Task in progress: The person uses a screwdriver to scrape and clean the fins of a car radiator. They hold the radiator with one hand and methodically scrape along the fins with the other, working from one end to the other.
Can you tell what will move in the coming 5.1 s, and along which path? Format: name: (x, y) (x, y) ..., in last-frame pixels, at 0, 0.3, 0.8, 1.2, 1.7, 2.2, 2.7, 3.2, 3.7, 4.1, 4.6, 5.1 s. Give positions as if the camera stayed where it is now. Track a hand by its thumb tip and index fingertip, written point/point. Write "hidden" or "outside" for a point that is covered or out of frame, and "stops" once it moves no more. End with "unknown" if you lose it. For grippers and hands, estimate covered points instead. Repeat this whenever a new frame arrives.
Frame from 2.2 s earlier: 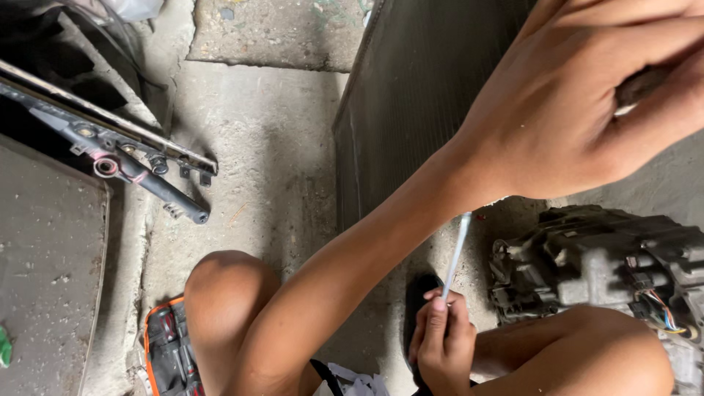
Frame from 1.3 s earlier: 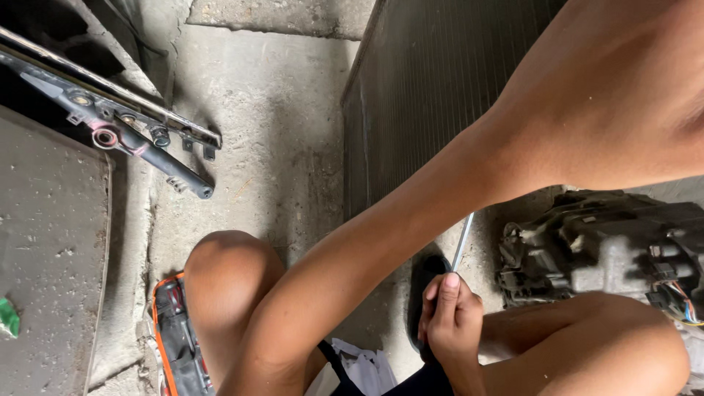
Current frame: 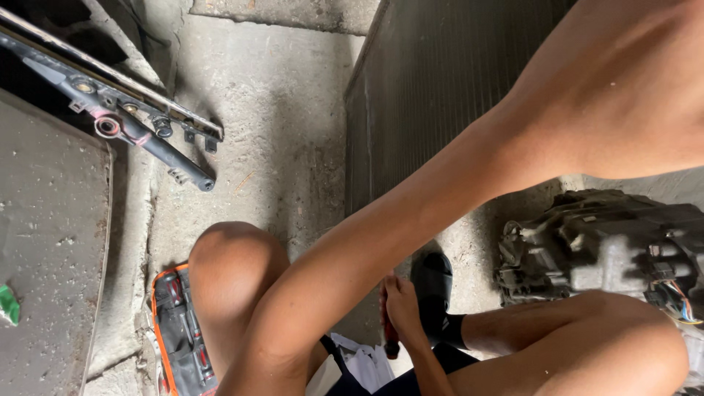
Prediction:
flathead screwdriver with red and black handle: (391, 291) (371, 296) (399, 267) (431, 235) (431, 243) (431, 243) (430, 243) (409, 259) (392, 272) (421, 256) (428, 238) (399, 315)
left hand: outside outside outside/(692, 77) outside/(674, 86) outside/(663, 97) outside/(650, 109) outside/(650, 116) outside/(639, 118) outside/(635, 116) outside/(631, 101) outside/(653, 91) outside/(672, 86)
right hand: (390, 270)/(383, 295) (369, 277)/(366, 293) (408, 219)/(412, 227) (408, 222)/(411, 232) (407, 232)/(411, 237) (405, 226)/(409, 242) (415, 234)/(417, 245) (402, 233)/(402, 245) (386, 252)/(387, 259) (407, 234)/(403, 239) (414, 224)/(413, 232) (379, 287)/(383, 299)

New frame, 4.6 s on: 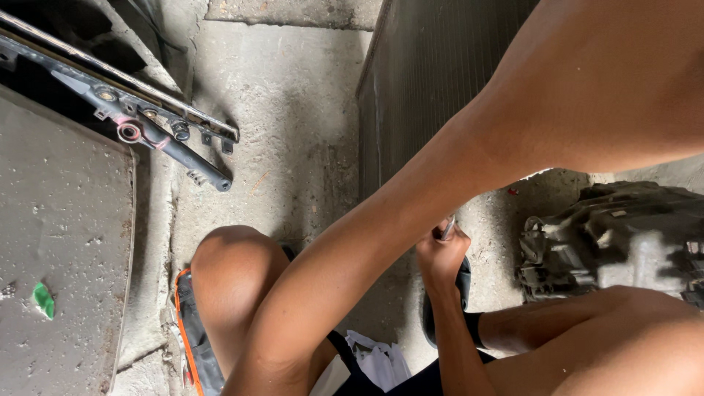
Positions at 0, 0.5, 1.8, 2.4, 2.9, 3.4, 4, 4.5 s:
flathead screwdriver with red and black handle: (444, 234) (417, 312) hidden (493, 257) (660, 359) (483, 229) (514, 250) (494, 239)
left hand: outside/(683, 72) outside outside/(685, 98) outside/(685, 101) outside/(675, 93) outside/(665, 68) outside/(698, 62) outside/(695, 54)
right hand: (429, 221)/(429, 229) (396, 284)/(401, 297) (427, 221)/(427, 233) (474, 236)/(461, 238) outside/(682, 319) (436, 202)/(450, 203) (499, 208)/(484, 222) (473, 197)/(476, 200)

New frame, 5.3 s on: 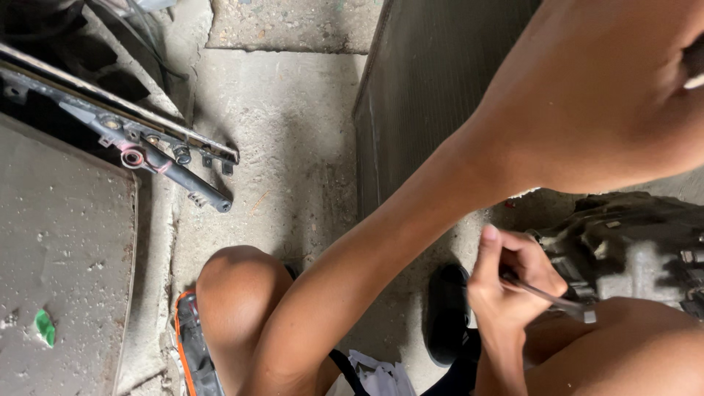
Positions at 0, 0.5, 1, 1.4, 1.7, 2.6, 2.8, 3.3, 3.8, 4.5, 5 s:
car radiator core: (431, 95) (431, 95) (425, 94) (424, 94) (437, 84) (474, 72) (465, 77) (461, 87) (466, 86) (469, 96) (472, 95)
flathead screwdriver with red and black handle: (517, 283) (539, 252) (538, 259) (520, 245) (515, 229) (506, 213) (490, 219) (484, 245) (515, 220) (503, 234) (489, 221)
left hand: outside/(657, 87) outside/(695, 67) outside/(687, 64) outside/(690, 57) outside/(684, 61) outside/(618, 52) outside/(603, 64) outside/(583, 35) outside/(605, 56) outside/(594, 38) outside/(640, 44)
right hand: (489, 224)/(491, 234) (499, 188)/(502, 199) (498, 213)/(498, 216) (478, 204)/(483, 204) (486, 227)/(509, 194) (494, 230)/(517, 186) (475, 239)/(496, 196) (482, 259)/(497, 220) (505, 240)/(533, 195) (492, 262)/(527, 197) (471, 264)/(507, 203)

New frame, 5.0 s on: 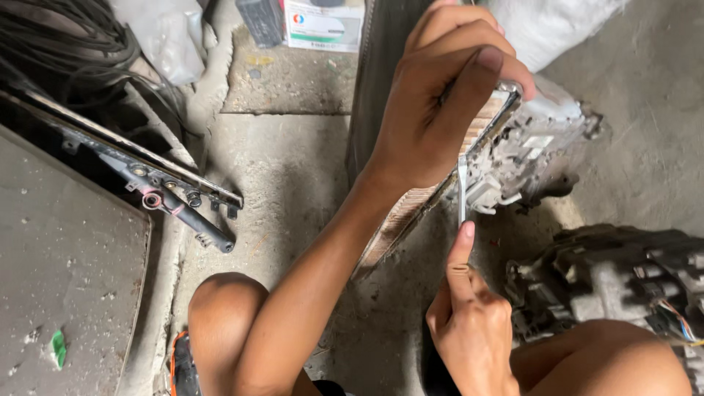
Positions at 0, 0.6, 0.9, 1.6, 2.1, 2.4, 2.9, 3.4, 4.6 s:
car radiator core: (416, 132) (420, 138) (423, 136) (430, 138) (424, 135) (414, 134) (417, 135) (404, 138) (378, 142)
flathead screwdriver with red and black handle: (462, 244) (463, 272) (480, 262) (482, 259) (470, 195) (451, 199) (451, 199) (440, 203) (414, 202)
left hand: (489, 61)/(519, 98) (479, 56)/(506, 93) (488, 60)/(516, 98) (502, 108)/(519, 83) (450, 186)/(460, 37) (415, 195)/(436, 45) (454, 147)/(440, 27) (374, 203)/(360, 79) (374, 154)/(422, 130)
right hand: (451, 286)/(473, 227) (454, 290)/(476, 241) (471, 277)/(496, 226) (471, 257)/(484, 221) (441, 176)/(441, 177) (421, 189)/(424, 188) (426, 192)/(428, 188) (416, 191)/(418, 186) (389, 190)/(385, 183)

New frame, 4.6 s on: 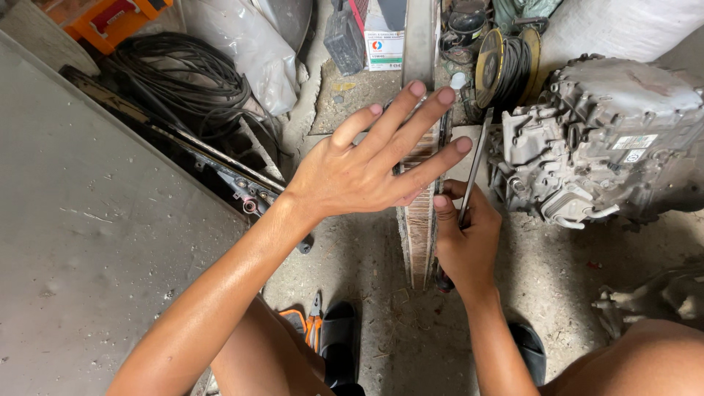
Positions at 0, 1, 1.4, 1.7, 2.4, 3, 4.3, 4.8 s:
car radiator core: (421, 148) (422, 149) (422, 147) (422, 147) (425, 150) (427, 141) (448, 137) (450, 140)
flathead screwdriver with red and black handle: (464, 207) (466, 207) (466, 206) (466, 205) (468, 206) (473, 204) (514, 227) (493, 246)
left hand: (413, 159)/(456, 134) (408, 149)/(443, 146) (420, 154)/(450, 141) (413, 153)/(447, 147) (426, 170)/(454, 146) (438, 144)/(427, 66) (512, 103)/(508, 96) (528, 100)/(511, 98)
right hand: (436, 195)/(437, 189) (436, 193)/(438, 188) (439, 194)/(439, 189) (437, 193)/(439, 190) (441, 194)/(440, 190) (447, 193)/(444, 191) (507, 229)/(520, 196) (488, 257)/(499, 229)

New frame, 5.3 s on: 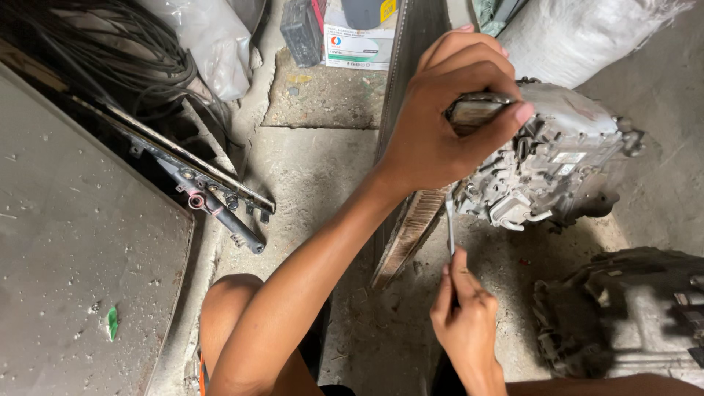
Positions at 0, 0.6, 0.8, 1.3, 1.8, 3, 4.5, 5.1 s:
car radiator core: (427, 145) (420, 152) (420, 152) (416, 152) (414, 153) (416, 156) stops
flathead screwdriver with red and black handle: (453, 264) (445, 283) (440, 289) (446, 304) (445, 328) (507, 324) (535, 311) (547, 306)
left hand: (534, 112)/(513, 110) (548, 106)/(524, 109) (549, 106)/(525, 108) (572, 98)/(550, 112) (578, 99)/(557, 96) (600, 94)/(569, 94) (619, 103)/(617, 90) (620, 100)/(615, 93)
right hand: (451, 276)/(458, 245) (443, 289)/(454, 263) (438, 295)/(445, 271) (443, 296)/(432, 288) (444, 321)/(428, 310) (492, 296)/(460, 280) (516, 291)/(473, 273) (524, 282)/(489, 276)

